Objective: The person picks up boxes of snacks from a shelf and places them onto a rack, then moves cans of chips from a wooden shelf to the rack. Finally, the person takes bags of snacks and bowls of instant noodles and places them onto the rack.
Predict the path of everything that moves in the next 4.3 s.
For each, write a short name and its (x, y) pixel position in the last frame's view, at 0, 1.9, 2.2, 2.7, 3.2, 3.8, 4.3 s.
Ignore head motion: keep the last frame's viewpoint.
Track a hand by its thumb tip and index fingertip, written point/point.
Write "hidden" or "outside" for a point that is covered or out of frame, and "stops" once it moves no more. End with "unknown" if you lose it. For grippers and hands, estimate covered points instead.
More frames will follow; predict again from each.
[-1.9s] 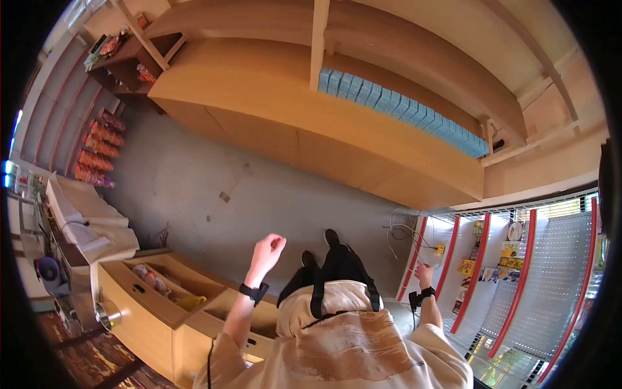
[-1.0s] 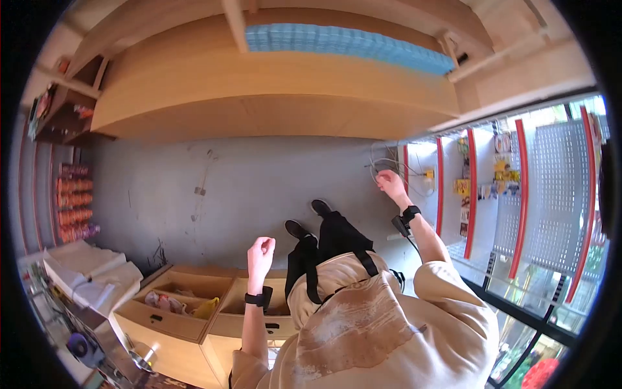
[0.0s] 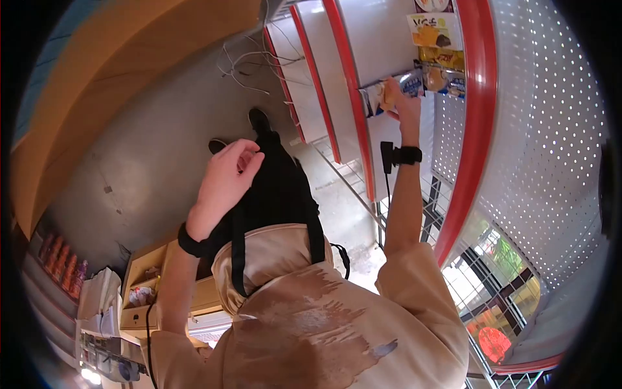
blue and white snack bag: (391, 93) hidden (439, 104) (439, 104) hidden hidden hidden
left hand: (260, 156)/(255, 150) (203, 229)/(201, 219) (177, 234)/(172, 223) (119, 265)/(118, 259) (107, 281)/(108, 279) (80, 295)/(82, 294) (65, 293)/(66, 292)
right hand: (392, 79)/(397, 91) (405, 86)/(408, 82) (400, 77)/(402, 81) (226, 99)/(237, 94) (98, 199)/(99, 184) (52, 249)/(50, 241) (46, 267)/(44, 260)

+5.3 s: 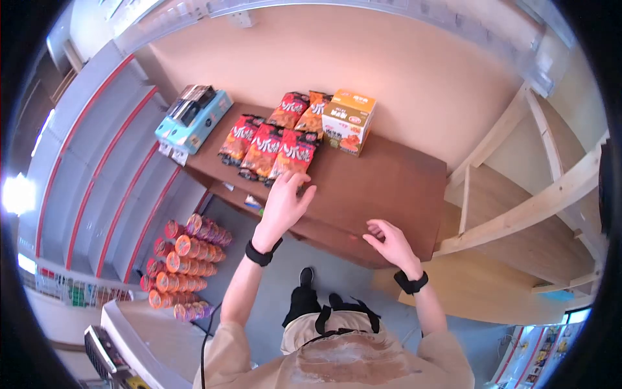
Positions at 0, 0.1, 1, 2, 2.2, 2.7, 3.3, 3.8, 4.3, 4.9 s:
gold and white konjac snack box: (345, 128) (345, 128) (351, 133) (333, 243) (325, 264) (301, 313) (328, 349) (412, 366) (464, 360) (503, 334)
orange and white konjac snack box: (355, 103) (355, 103) (355, 103) (354, 114) (359, 117) (374, 164) (390, 328) (461, 365) (496, 359) (531, 333)
left hand: (310, 187)/(304, 181) (324, 160)/(318, 151) (329, 133)/(336, 112) (336, 252)/(302, 227) (328, 276)/(298, 257) (298, 320)/(280, 309) (325, 358)/(307, 342) (419, 368)/(409, 356) (477, 356)/(472, 346) (516, 326)/(514, 317)
right hand: (367, 237)/(371, 224) (374, 230)/(378, 220) (394, 131)/(404, 126) (355, 129)/(365, 114) (358, 131)/(371, 117) (381, 177)/(389, 163) (405, 325)/(401, 310) (471, 357)/(461, 347) (504, 350)/(493, 347) (535, 327)/(529, 321)

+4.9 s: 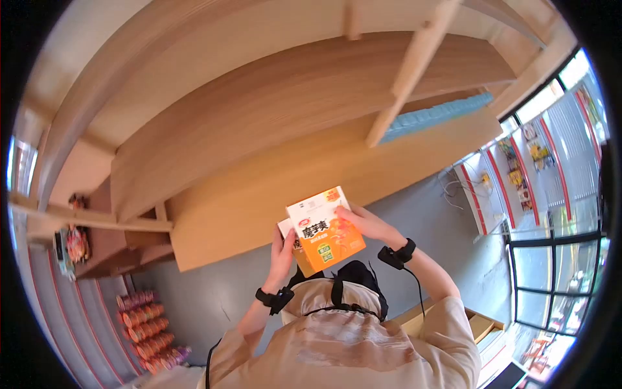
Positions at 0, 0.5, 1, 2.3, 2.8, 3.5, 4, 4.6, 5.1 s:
gold and white konjac snack box: (294, 247) (405, 212) (474, 171) (526, 194) (529, 199) (532, 199) (540, 190) (544, 189) (548, 190)
orange and white konjac snack box: (326, 229) (445, 191) (503, 163) (544, 184) (542, 177) stops
left hand: (291, 231)/(288, 218) (400, 198)/(393, 191) (471, 163)/(463, 158) (521, 191)/(512, 185) (526, 199)/(518, 191) (529, 200)/(519, 191) (535, 198)/(526, 186) (531, 197)/(525, 189) (525, 202)/(520, 197)
right hand: (338, 211)/(329, 205) (450, 174)/(433, 175) (505, 156)/(493, 157) (545, 189)/(547, 187) (543, 183)/(546, 182) (543, 177)/(546, 176) (533, 201)/(530, 188) (542, 196)/(545, 192) (546, 193)/(550, 194)

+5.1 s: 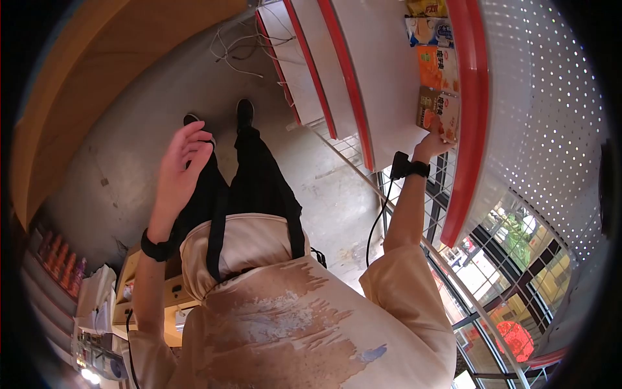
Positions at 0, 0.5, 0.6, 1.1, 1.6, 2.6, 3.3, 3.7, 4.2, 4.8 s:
left hand: (207, 148)/(203, 125) (181, 163)/(177, 146) (174, 167)/(170, 151) (130, 202)/(128, 198) (109, 245)/(112, 243) (61, 262)/(65, 260) (43, 274)/(45, 272) (46, 278)/(48, 277) (33, 270)/(35, 269) (36, 266)/(37, 265)
right hand: (435, 117)/(449, 125) (434, 114)/(435, 120) (427, 115)/(428, 119) (234, 151)/(241, 143) (172, 158)/(179, 162) (39, 227)/(39, 220) (32, 257)/(31, 251) (30, 268)/(29, 264) unknown

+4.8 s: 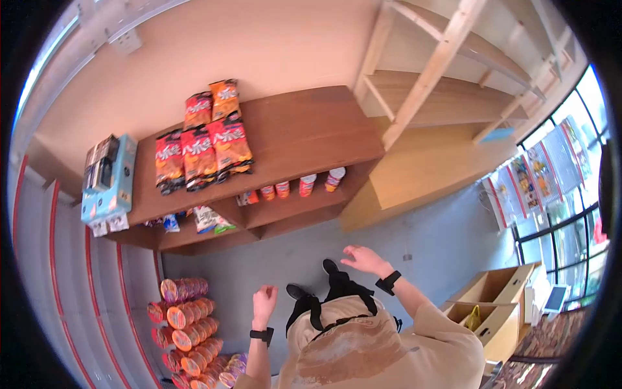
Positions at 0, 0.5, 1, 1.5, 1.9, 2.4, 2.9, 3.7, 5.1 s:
left hand: (276, 287)/(272, 289) (288, 294)/(285, 294) (250, 335)/(248, 336) (190, 312)/(190, 313) (195, 313)/(195, 314) (210, 312)/(209, 313) (226, 309)/(225, 308) (275, 293)/(272, 293) (263, 301)/(260, 301)
right hand: (343, 262)/(346, 252) (358, 279)/(361, 271) (321, 296)/(323, 287) (237, 300)/(241, 295) (229, 286)/(232, 280) (222, 245)/(224, 237) (260, 238)/(262, 230) (300, 201)/(300, 190) (249, 192)/(250, 193)

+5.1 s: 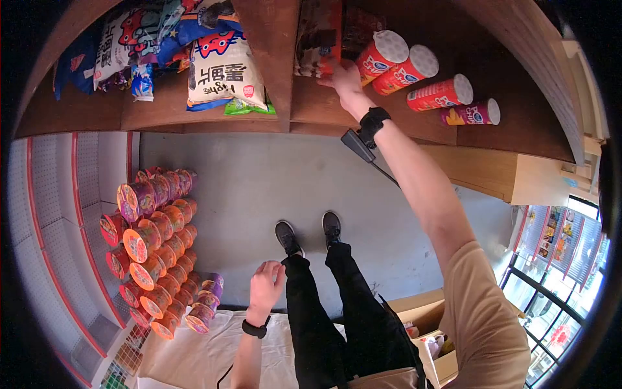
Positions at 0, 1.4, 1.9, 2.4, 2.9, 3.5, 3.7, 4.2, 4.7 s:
orange and white chocolate wafer box: (319, 41) (262, 255) (262, 262) (251, 293) hidden hidden hidden hidden hidden
orange and white chocolate wafer box: hidden (332, 63) (336, 60) (343, 136) outside hidden hidden outside (572, 318)
left hand: (283, 269)/(278, 268) (277, 272)/(254, 258) (276, 279)/(255, 266) (269, 304)/(247, 295) outside/(164, 383) unknown
right hand: (329, 56)/(327, 58) (322, 65)/(333, 67) (320, 58)/(328, 66) (365, 166)/(357, 162) outside unknown

